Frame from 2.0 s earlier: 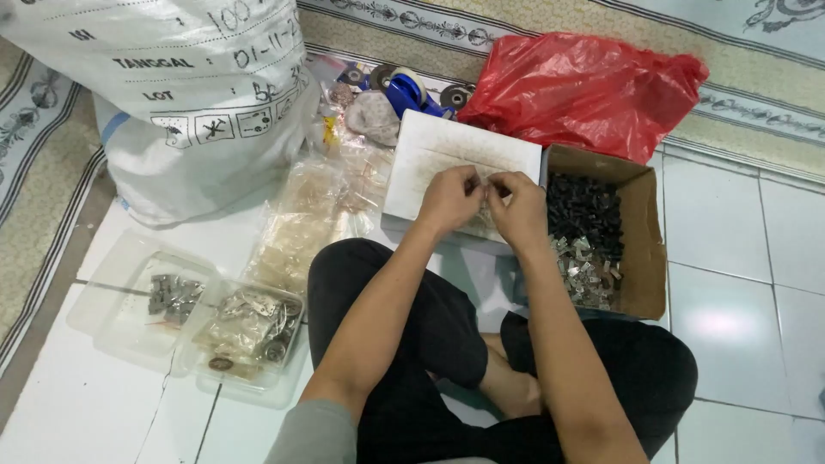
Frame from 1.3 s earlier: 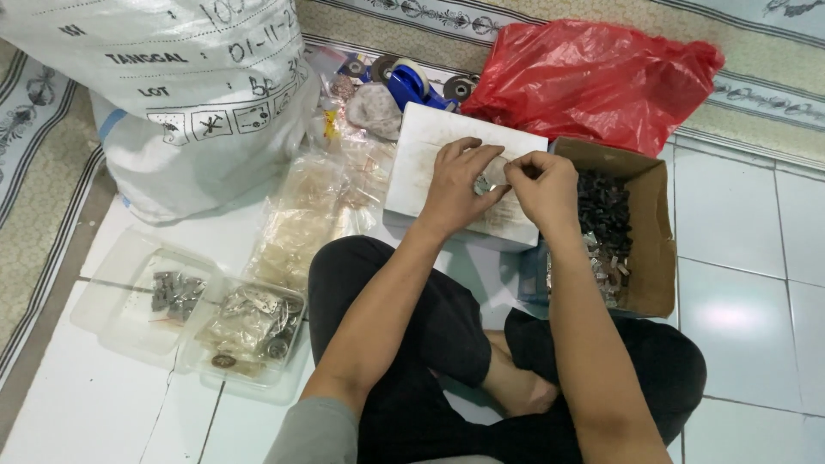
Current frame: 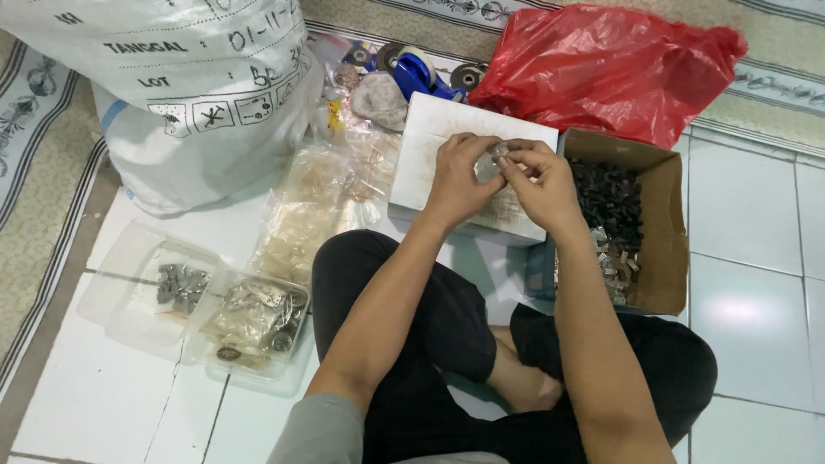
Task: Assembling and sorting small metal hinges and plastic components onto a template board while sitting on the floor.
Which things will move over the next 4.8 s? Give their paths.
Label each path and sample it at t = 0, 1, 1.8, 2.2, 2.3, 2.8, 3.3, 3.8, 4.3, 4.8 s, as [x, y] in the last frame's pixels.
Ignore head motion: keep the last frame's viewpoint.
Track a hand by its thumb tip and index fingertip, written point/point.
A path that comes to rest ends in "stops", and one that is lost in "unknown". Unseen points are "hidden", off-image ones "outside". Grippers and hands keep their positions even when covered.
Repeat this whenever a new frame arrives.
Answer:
small clear plastic bag of metal parts: [489, 166] [467, 165] [478, 166] [475, 164] [477, 161] [466, 154] [453, 150] [464, 170] [461, 176] [472, 178]
left hand: [506, 175]/[503, 142] [470, 180]/[466, 146] [475, 182]/[478, 145] [486, 180]/[483, 145] [487, 176]/[484, 141] [484, 170]/[483, 128] [470, 148]/[450, 129] [475, 151]/[452, 134] [422, 170]/[430, 154] [444, 186]/[449, 178]
right hand: [500, 162]/[496, 159] [491, 176]/[484, 167] [512, 168]/[507, 155] [500, 155]/[493, 144] [508, 146]/[507, 133] [464, 203]/[483, 161] [478, 180]/[475, 174] [471, 170]/[472, 149] [483, 160]/[483, 158] [491, 158]/[489, 159]

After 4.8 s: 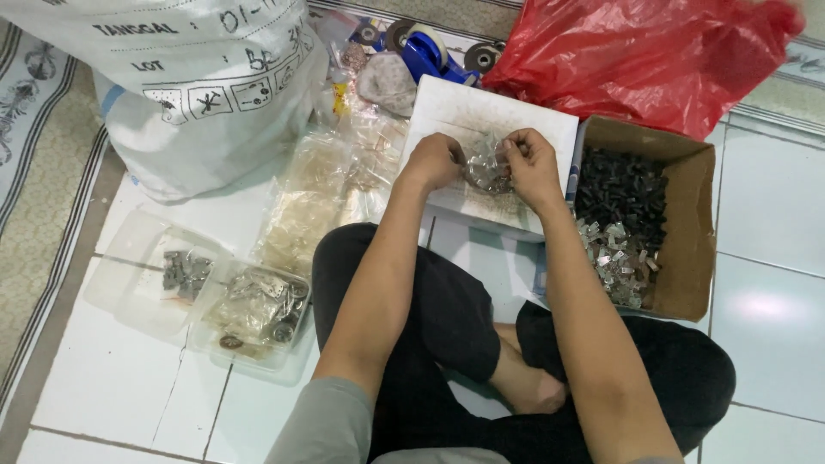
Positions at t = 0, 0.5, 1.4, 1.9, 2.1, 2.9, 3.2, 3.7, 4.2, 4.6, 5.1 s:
small clear plastic bag of metal parts: [486, 164] [485, 163] [481, 153] [481, 158] [484, 150] [487, 156] [492, 160] [500, 158] [507, 159] [489, 149] [489, 152]
left hand: [457, 172]/[462, 163] [457, 146]/[463, 135] [460, 124]/[464, 107] [482, 119]/[473, 98] [481, 151]/[478, 122] [487, 166]/[483, 148] [486, 168]/[479, 161] [484, 160]/[475, 143] [517, 178]/[513, 149] [515, 151]/[496, 121] [511, 158]/[494, 128]
right hand: [508, 142]/[505, 143] [510, 156]/[510, 160] [504, 156]/[508, 166] [509, 153]/[513, 150] [511, 161]/[512, 156] [508, 161]/[506, 155] [510, 168]/[505, 160] [521, 160]/[518, 159] [525, 156]/[524, 151] [623, 232]/[619, 232] [575, 258]/[565, 235]

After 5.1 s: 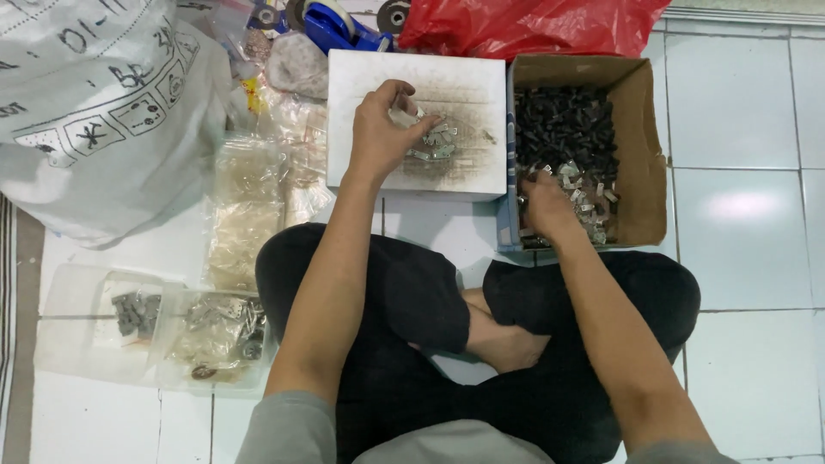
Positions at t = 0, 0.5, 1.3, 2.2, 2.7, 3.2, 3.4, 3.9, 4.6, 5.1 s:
small clear plastic bag of metal parts: [414, 122] [414, 122] [412, 121] [419, 113] [411, 115] [415, 110] [415, 108] [409, 113] [398, 111] [405, 116]
left hand: [438, 124]/[414, 95] [437, 129]/[416, 98] [433, 124]/[405, 97] [424, 132]/[402, 100] [424, 135]/[406, 106] [424, 132]/[406, 103] [426, 132]/[406, 105] [418, 133]/[407, 101] [417, 119]/[389, 96] [414, 131]/[393, 108]
right hand: [536, 210]/[522, 188] [539, 198]/[540, 190] [450, 121]/[452, 120] [439, 139]/[443, 110] [437, 132]/[429, 119] [442, 102]/[442, 92] [436, 84]/[434, 70] [413, 109]/[402, 93] [433, 153]/[436, 126] [447, 130]/[442, 120]

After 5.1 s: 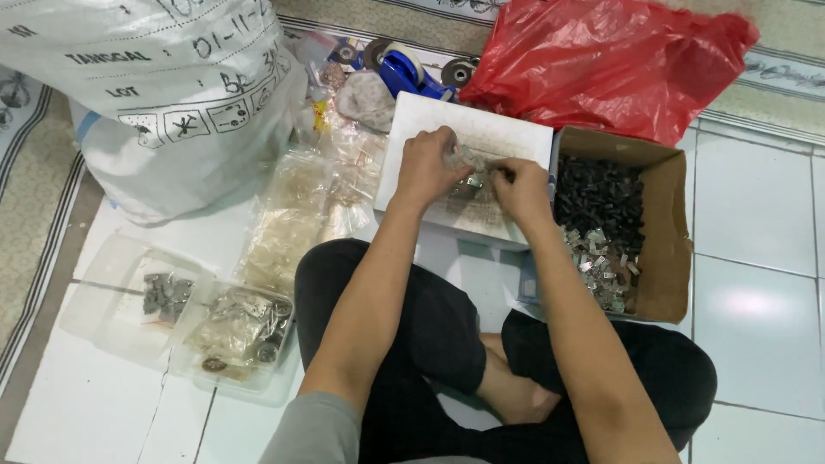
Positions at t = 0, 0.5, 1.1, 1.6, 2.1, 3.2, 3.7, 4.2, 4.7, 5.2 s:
small clear plastic bag of metal parts: [462, 160] [469, 165] [460, 156] [438, 144] [456, 153] [467, 151] [450, 147] [448, 144] [446, 145] [455, 150]
left hand: [467, 174]/[452, 151] [473, 177]/[464, 155] [474, 166]/[458, 148] [460, 147]/[438, 138] [466, 164]/[449, 148] [474, 170]/[464, 151] [468, 156]/[450, 144] [468, 155]/[450, 144] [466, 153]/[448, 143] [468, 163]/[455, 148]
right hand: [495, 179]/[492, 169] [481, 163]/[477, 152] [493, 141]/[488, 122] [452, 181]/[465, 154] [486, 173]/[485, 165] [484, 142]/[476, 131] [472, 201]/[486, 175] [486, 171]/[483, 160] [474, 166]/[469, 168] [488, 166]/[492, 141]

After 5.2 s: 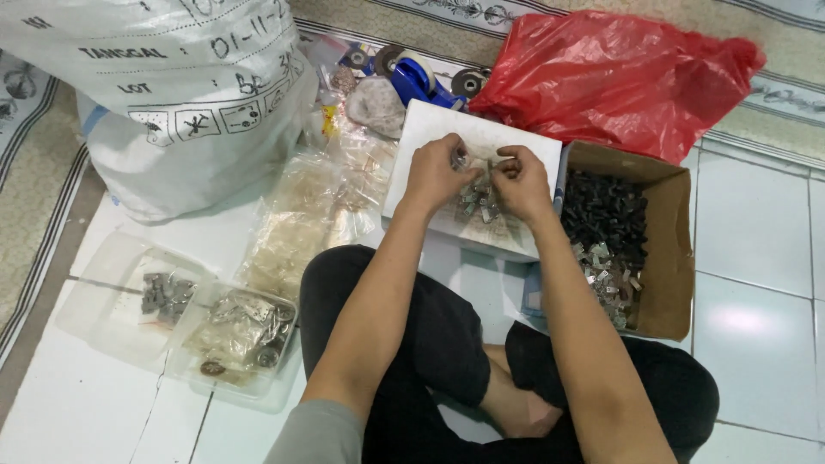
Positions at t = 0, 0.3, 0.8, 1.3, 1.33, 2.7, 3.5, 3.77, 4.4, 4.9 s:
right hand: [495, 177]/[500, 152] [500, 170]/[502, 132] [505, 146]/[503, 127] [479, 220]/[467, 188] [479, 218]/[468, 192] [466, 153]/[483, 134] [487, 213]/[486, 204] [494, 195]/[495, 194] [496, 149]/[492, 144] [476, 209]/[463, 188]

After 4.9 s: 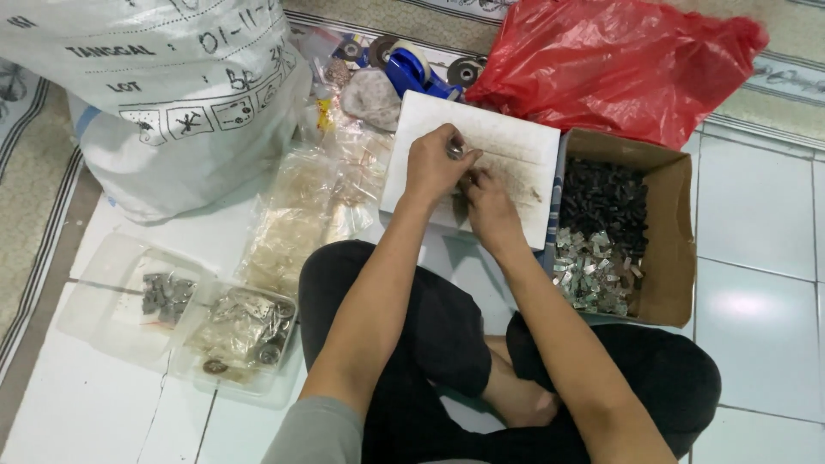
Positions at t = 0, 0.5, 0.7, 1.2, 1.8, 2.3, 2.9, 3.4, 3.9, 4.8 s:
right hand: [470, 201]/[456, 180] [470, 186]/[472, 186] [490, 160]/[489, 159] [494, 153]/[492, 144] [469, 192]/[476, 184] [497, 158]/[503, 160] [492, 182]/[497, 166] [483, 199]/[486, 190] [473, 148]/[469, 140] [488, 167]/[487, 161]

